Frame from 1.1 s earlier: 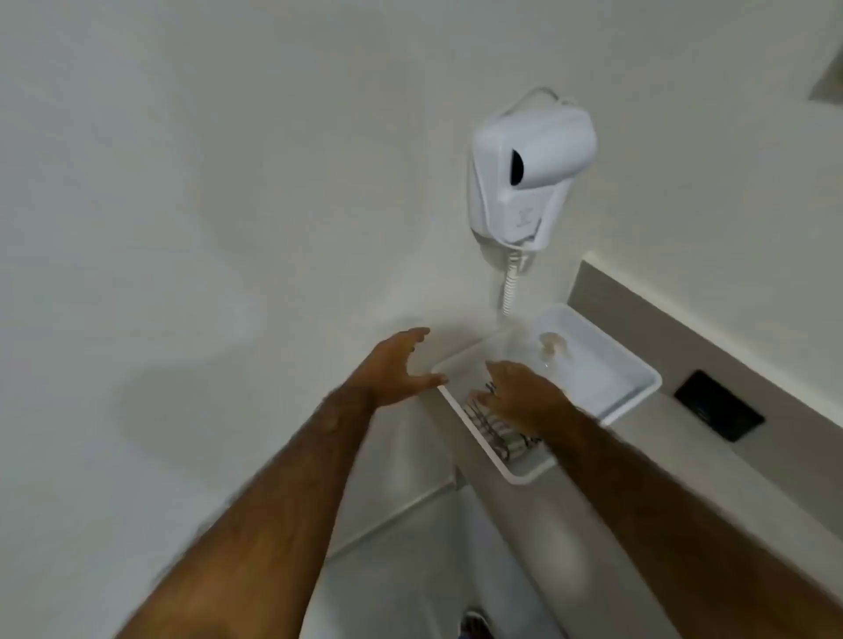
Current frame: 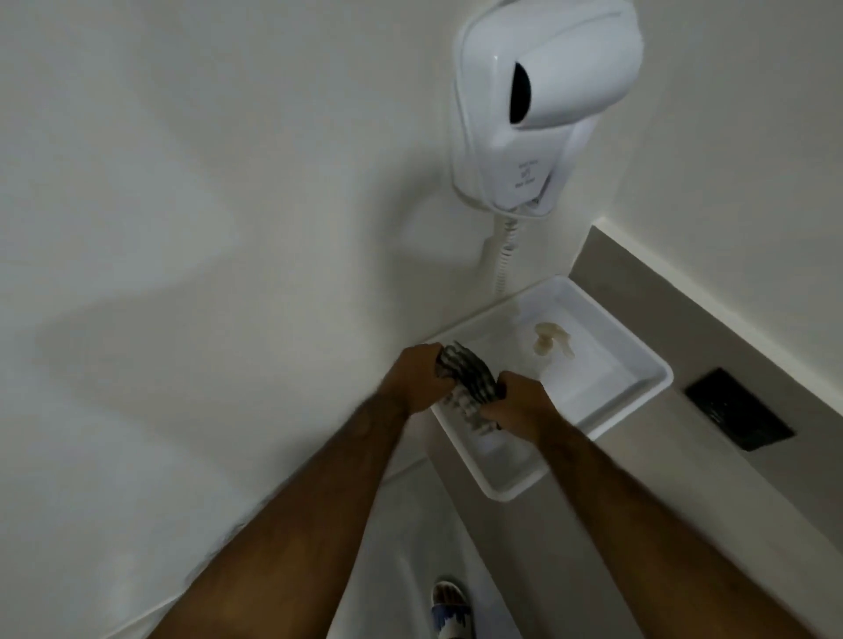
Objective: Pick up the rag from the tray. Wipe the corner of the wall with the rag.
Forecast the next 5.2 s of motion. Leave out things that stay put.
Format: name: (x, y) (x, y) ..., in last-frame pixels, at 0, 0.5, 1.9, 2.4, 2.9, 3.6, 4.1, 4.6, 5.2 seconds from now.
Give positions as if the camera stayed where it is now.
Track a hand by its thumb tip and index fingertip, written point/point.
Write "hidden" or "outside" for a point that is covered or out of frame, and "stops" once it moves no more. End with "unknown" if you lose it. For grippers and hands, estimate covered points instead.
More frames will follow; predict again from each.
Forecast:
checkered rag: (469, 382) (187, 422) (252, 595) (218, 599) (256, 568) (259, 565) (301, 541) (232, 576) (223, 586)
left hand: (455, 378)/(440, 382) (168, 422)/(175, 397) (252, 595)/(245, 592) (223, 598)/(216, 599) (254, 570)/(246, 566) (258, 563)/(254, 561) (303, 537)/(299, 532) (236, 571)/(231, 572) (230, 580)/(221, 583)
right hand: (480, 410)/(494, 401) (262, 404)/(264, 393) (247, 563)/(240, 564) (257, 528)/(234, 536) (255, 529)/(233, 538) (249, 537)/(235, 536) stops

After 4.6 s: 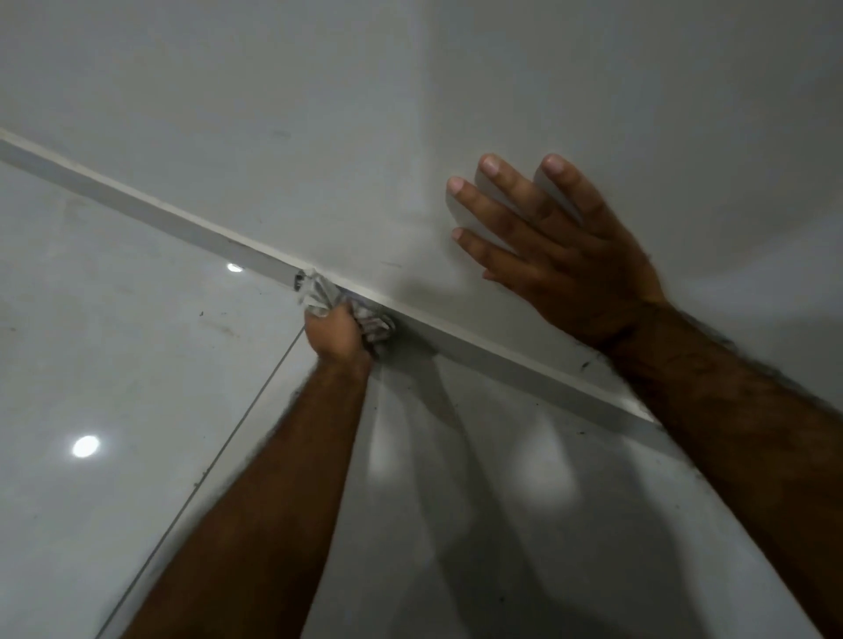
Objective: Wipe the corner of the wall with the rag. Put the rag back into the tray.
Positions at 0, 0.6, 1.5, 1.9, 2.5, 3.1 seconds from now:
checkered rag: (344, 307) (327, 303) (425, 360) hidden hidden hidden
left hand: (353, 307)/(344, 305) (339, 308)/(326, 298) (398, 346)/(415, 325) unknown
right hand: (493, 236)/(477, 191) (495, 237)/(476, 197) (464, 311)/(496, 239) unknown

